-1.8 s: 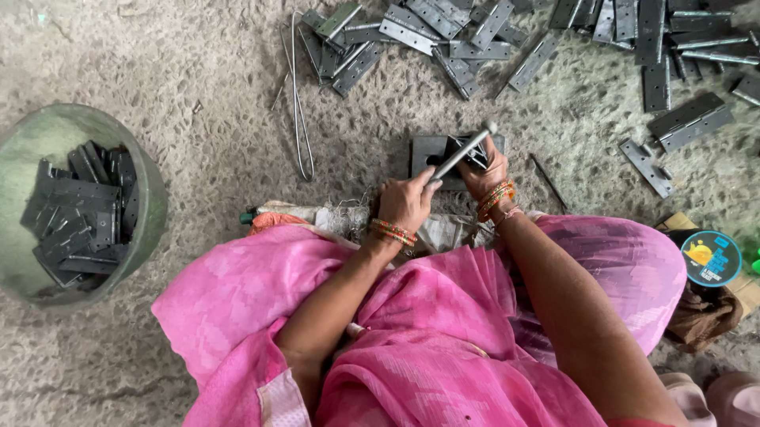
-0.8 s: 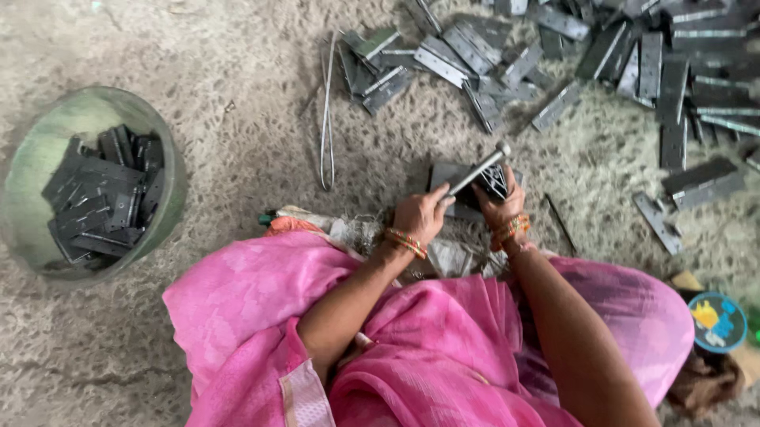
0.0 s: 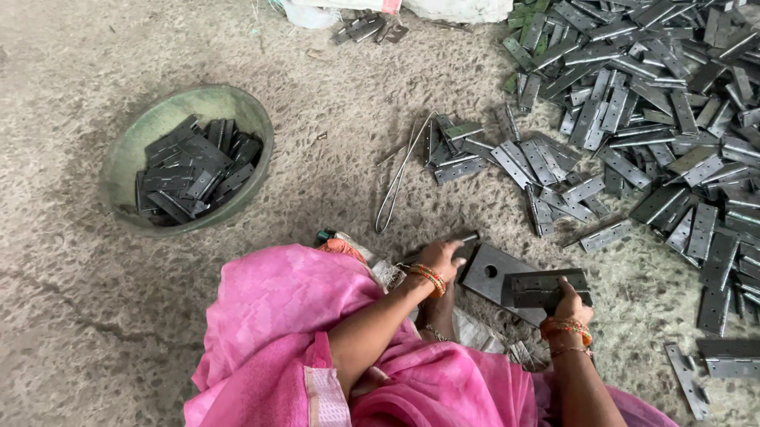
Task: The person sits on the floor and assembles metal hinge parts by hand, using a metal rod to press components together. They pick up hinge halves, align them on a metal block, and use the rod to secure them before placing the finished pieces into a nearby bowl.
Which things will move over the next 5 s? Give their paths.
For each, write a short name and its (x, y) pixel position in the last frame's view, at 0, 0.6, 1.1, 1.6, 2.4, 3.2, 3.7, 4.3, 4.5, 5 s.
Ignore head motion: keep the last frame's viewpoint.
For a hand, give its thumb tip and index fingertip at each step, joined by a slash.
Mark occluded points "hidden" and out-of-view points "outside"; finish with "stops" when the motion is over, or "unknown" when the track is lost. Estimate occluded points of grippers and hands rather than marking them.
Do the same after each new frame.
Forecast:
metal rod with bolt head: (457, 243) (438, 254) stops
stack of metal hinges: (549, 288) (495, 307) (439, 263) (163, 200) hidden hidden hidden hidden hidden hidden
steel hinge: (539, 211) (539, 211) (539, 211) (539, 211) (539, 211) (543, 203) (522, 216) (509, 208) (498, 251) (542, 266)
left hand: (467, 257)/(464, 240) (499, 344)/(499, 321) (448, 292)/(446, 275) (257, 179)/(261, 181) (456, 239)/(458, 238) (611, 213)/(587, 181) (560, 218)/(553, 204) (537, 225)/(533, 202) (512, 265)/(510, 248) (560, 270)/(541, 261)
right hand: (563, 272)/(562, 281) (499, 294)/(499, 286) (497, 284)/(491, 265) (504, 283)/(499, 265) (595, 277)/(593, 268) (637, 247)/(632, 235) (623, 246)/(619, 235) (567, 260)/(560, 251) (552, 267)/(547, 260) (552, 259)/(545, 264)

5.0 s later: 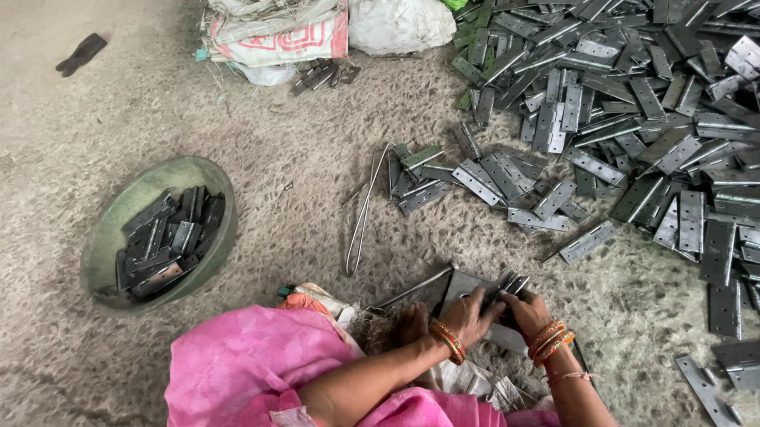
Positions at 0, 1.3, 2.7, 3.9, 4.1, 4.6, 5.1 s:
steel hinge: (508, 292) (514, 307) (505, 312) (504, 324) stops
steel hinge: (422, 197) (430, 192) (438, 234) (504, 286) (493, 293) (490, 296) (483, 297)
left hand: (502, 304)/(485, 294) (421, 196)/(421, 181) (461, 225)/(459, 230) (515, 288)/(508, 286) (505, 284)/(502, 281) (502, 287)/(511, 287) (491, 289)/(485, 289)
right hand: (501, 290)/(497, 295) (506, 280)/(513, 282) (520, 299)/(533, 291) (519, 276)/(521, 280) (517, 280)/(514, 277) (513, 283)/(509, 272) (531, 279)/(535, 266)

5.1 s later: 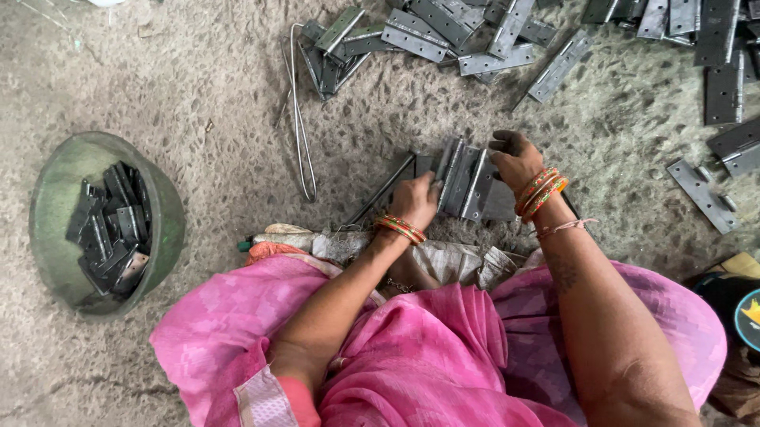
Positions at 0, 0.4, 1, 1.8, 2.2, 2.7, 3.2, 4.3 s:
bent wire tongs: (300, 116) (300, 116) (297, 111) (317, 90) (345, 152) (372, 118) outside (489, 69)
steel hinge: (452, 177) (464, 182) (467, 199) stops
left hand: (443, 179)/(438, 180) (457, 210)/(455, 192) (315, 169)/(290, 156) (335, 157)/(311, 138) (349, 247)/(325, 204) (338, 235)/(325, 188) (411, 68)/(411, 24) (441, 148)/(451, 99)
right hand: (488, 150)/(490, 130) (482, 159)/(484, 141) (483, 156)/(483, 136) (490, 156)/(484, 134) (490, 166)/(485, 146) (504, 163)/(499, 141) (518, 135)/(516, 111) (620, 111)/(640, 87)

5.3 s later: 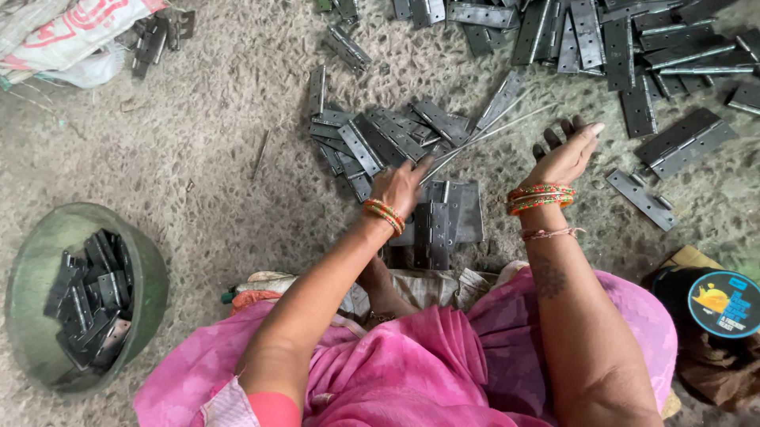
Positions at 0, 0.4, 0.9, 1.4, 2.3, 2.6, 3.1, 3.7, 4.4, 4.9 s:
bent wire tongs: (477, 138) (353, 141) (348, 86) (361, 99) (382, 122) (446, 31) (412, 110) (307, 59) (339, 20) (348, 138)
steel hinge with protruding pin: (499, 101) (425, 171) (425, 171) (425, 171) (425, 171) (425, 171) (425, 171) hidden hidden hidden
left hand: (413, 183)/(430, 149) (313, 197)/(314, 169) (326, 145)/(312, 113) outside (352, 189)/(348, 145) (408, 90)/(418, 48) (375, 174)/(384, 131) (298, 121)/(286, 87) (321, 46)/(322, 53) (322, 206)/(312, 163)
right hand: (606, 122)/(584, 110) (598, 123)/(573, 115) (574, 123)/(552, 116) (554, 97)/(533, 95) (562, 115)/(540, 112) (569, 111)/(546, 108) (567, 113)/(544, 110) (553, 114)/(531, 112) (535, 103)/(514, 103) (548, 114)/(525, 113)

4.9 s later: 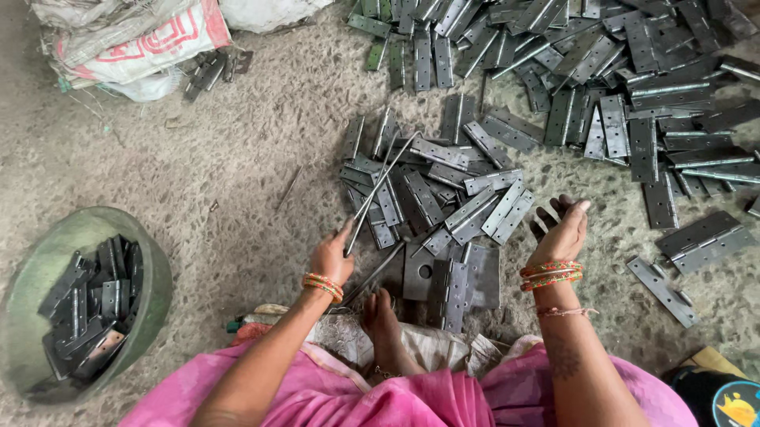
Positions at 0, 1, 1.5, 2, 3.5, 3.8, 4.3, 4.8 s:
metal rod with bolt head: (374, 273) (374, 273) (374, 273) (374, 273) (387, 259) stops
bent wire tongs: (379, 187) (282, 216) (273, 242) (273, 252) stops
steel hinge: (448, 294) (448, 294) (448, 294) (444, 293) (460, 271) stops
greenish steel hinge: (508, 213) (508, 213) (508, 213) (508, 213) (495, 217) (493, 204) (504, 224) (489, 271)
left hand: (353, 253)/(352, 211) (296, 288)/(281, 261) (281, 317)/(266, 297) (308, 320)/(295, 295) (327, 284)/(324, 263) (321, 268)/(318, 248) (317, 276)/(313, 256) (304, 296)/(301, 276)
right hand: (589, 204)/(563, 197) (609, 241)/(582, 230) (434, 328)/(454, 314) (396, 333)/(428, 316) (434, 230)/(446, 232) (419, 214)/(447, 216) (455, 237)/(462, 233) (447, 288)/(449, 287)

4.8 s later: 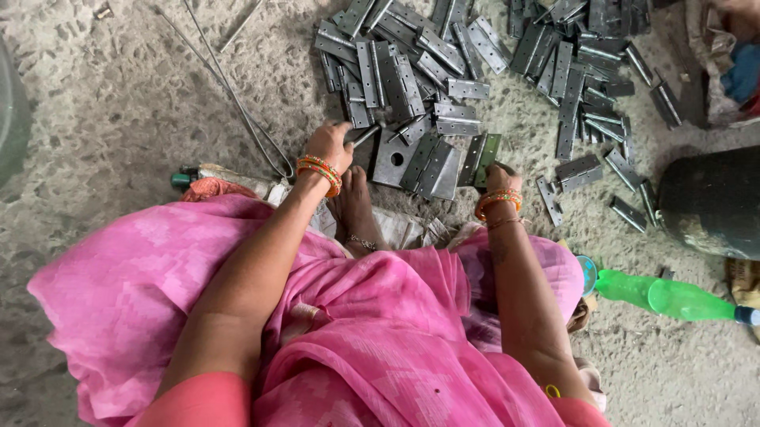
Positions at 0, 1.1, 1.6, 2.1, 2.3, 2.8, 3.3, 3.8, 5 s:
greenish steel hinge: (480, 160) (434, 168) (433, 158) (433, 158) (433, 158) hidden hidden hidden hidden
steel hinge: (457, 126) (457, 126) (449, 119) (453, 117) (454, 108) (432, 165) (431, 165) hidden hidden
left hand: (359, 138)/(355, 116) (351, 128)/(347, 108) (353, 115)/(349, 98) (354, 117)/(352, 101) (354, 119)/(350, 100) (346, 131)/(343, 113) (343, 135)/(342, 119) (343, 126)/(338, 114) (340, 129)/(336, 117)
right hand: (489, 157)/(486, 157) (447, 128)/(451, 127) (437, 115)/(442, 86) (448, 105)/(447, 96) (460, 101)/(457, 97) (432, 152)/(432, 149) (427, 161)/(438, 154) (382, 131)/(410, 104) (401, 143)/(410, 142)

